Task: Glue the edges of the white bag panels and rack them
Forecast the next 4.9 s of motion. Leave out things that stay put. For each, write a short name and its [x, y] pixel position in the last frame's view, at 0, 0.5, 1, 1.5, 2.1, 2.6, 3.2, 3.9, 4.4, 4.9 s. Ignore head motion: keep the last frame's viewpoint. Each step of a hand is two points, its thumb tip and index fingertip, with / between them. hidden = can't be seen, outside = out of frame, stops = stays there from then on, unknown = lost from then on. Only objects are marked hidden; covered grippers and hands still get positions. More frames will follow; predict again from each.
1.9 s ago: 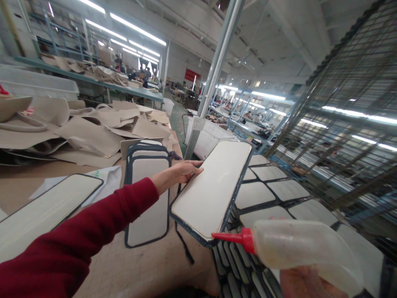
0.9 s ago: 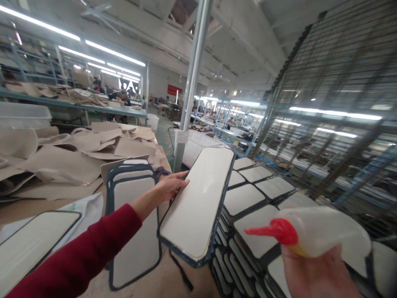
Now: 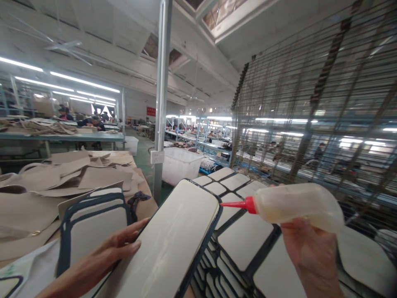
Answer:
clear glue bottle with red nozzle: [292, 204] [289, 206] [284, 218] [273, 229] [281, 221] [288, 214] [287, 212] [275, 224] [265, 234] [262, 240]
white bag panel with dark trim: [169, 247] [166, 251] [165, 253] [161, 260] [160, 259] [167, 253] [169, 249] [169, 249] [163, 255] [162, 258]
left hand: [142, 242]/[155, 224] [135, 247]/[149, 226] [136, 248]/[152, 224] [142, 247]/[156, 222] [144, 242]/[155, 219] [143, 241]/[155, 220] [141, 242]/[154, 218] [143, 241]/[156, 218] stops
right hand: [298, 212]/[304, 189] [295, 216]/[303, 191] [290, 225]/[292, 199] [277, 235]/[282, 208] unknown

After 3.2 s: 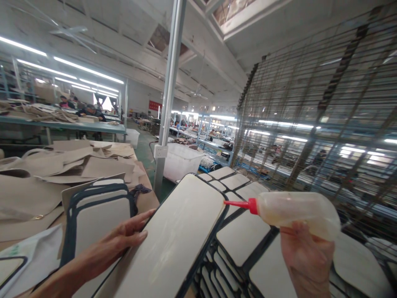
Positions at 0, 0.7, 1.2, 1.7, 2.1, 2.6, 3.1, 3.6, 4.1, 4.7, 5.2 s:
clear glue bottle with red nozzle: [293, 212] [279, 223] [269, 231] [266, 237] [265, 231] [265, 225] [265, 219] [265, 242] outside hidden hidden
white bag panel with dark trim: [174, 240] [174, 240] [168, 245] [167, 247] [166, 249] [167, 244] [189, 245] [204, 248] [215, 234] outside outside
left hand: [148, 231]/[159, 210] [151, 230]/[161, 210] [151, 230]/[161, 209] [152, 228]/[162, 207] [152, 227]/[161, 206] [156, 220]/[159, 202] [181, 222]/[180, 205] [201, 222]/[196, 206] [215, 217]/[209, 205] outside/[317, 291] outside
right hand: [295, 216]/[305, 209] [284, 227]/[291, 214] [272, 235]/[280, 211] [264, 242]/[267, 220] unknown

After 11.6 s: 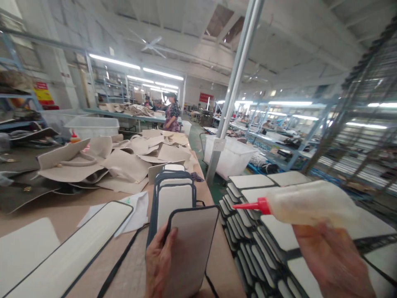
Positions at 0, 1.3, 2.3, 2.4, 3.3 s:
clear glue bottle with red nozzle: [307, 205] [348, 253] hidden hidden [316, 260]
white bag panel with dark trim: [188, 252] outside outside outside outside
left hand: [174, 228]/[172, 221] outside outside outside outside
right hand: [313, 213]/[312, 201] outside/[327, 210] unknown

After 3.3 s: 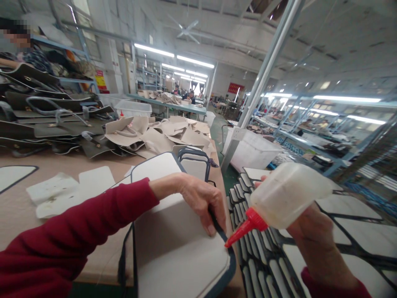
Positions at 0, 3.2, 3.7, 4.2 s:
clear glue bottle with red nozzle: [284, 197] hidden hidden [301, 222]
white bag panel with dark trim: [179, 232] [161, 219] [159, 214] [154, 217]
left hand: [211, 240]/[224, 246] [198, 187]/[204, 191] [194, 182]/[198, 184] [189, 177]/[194, 177]

